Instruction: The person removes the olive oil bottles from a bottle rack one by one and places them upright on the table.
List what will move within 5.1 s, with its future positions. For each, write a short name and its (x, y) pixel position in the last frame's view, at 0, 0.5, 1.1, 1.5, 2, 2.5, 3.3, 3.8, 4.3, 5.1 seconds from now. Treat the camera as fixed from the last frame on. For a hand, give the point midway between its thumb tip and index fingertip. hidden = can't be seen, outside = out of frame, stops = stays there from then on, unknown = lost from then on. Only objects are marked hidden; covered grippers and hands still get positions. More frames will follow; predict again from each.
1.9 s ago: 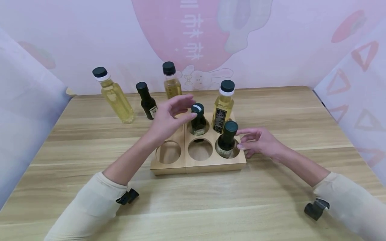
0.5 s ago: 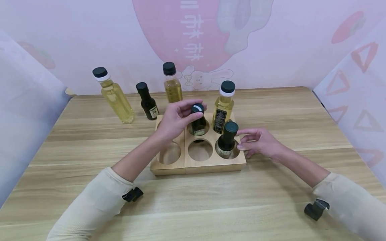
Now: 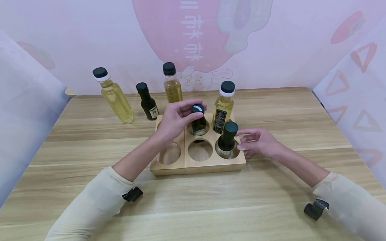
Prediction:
small dark green bottle with white-striped cap: (198, 120) (199, 120) (200, 118) (200, 117) (197, 113) (195, 108) (195, 99) (197, 95) (198, 93) (200, 91)
left hand: (196, 108) (196, 108) (197, 104) (197, 100) (194, 94) (191, 87) (190, 77) (193, 74) (196, 71) (200, 71)

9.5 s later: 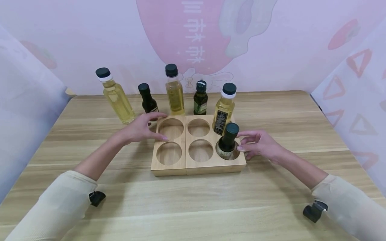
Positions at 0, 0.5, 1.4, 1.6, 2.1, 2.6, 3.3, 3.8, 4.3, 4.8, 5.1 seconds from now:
right hand: (228, 143) (229, 143) (230, 142) (229, 143) (234, 136) (233, 128) (224, 129) (219, 132) (219, 132) (222, 128) (225, 124)

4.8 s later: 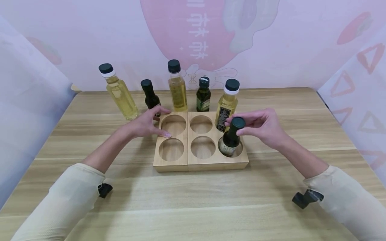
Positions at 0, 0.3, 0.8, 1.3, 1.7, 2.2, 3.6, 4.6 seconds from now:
dark round bottle with cream label: (231, 137) (233, 135) (236, 132) (238, 129) (244, 125) (251, 116) (250, 95) (240, 88)
right hand: (225, 125) (228, 121) (232, 116) (234, 112) (240, 105) (249, 96) (250, 74) (233, 75)

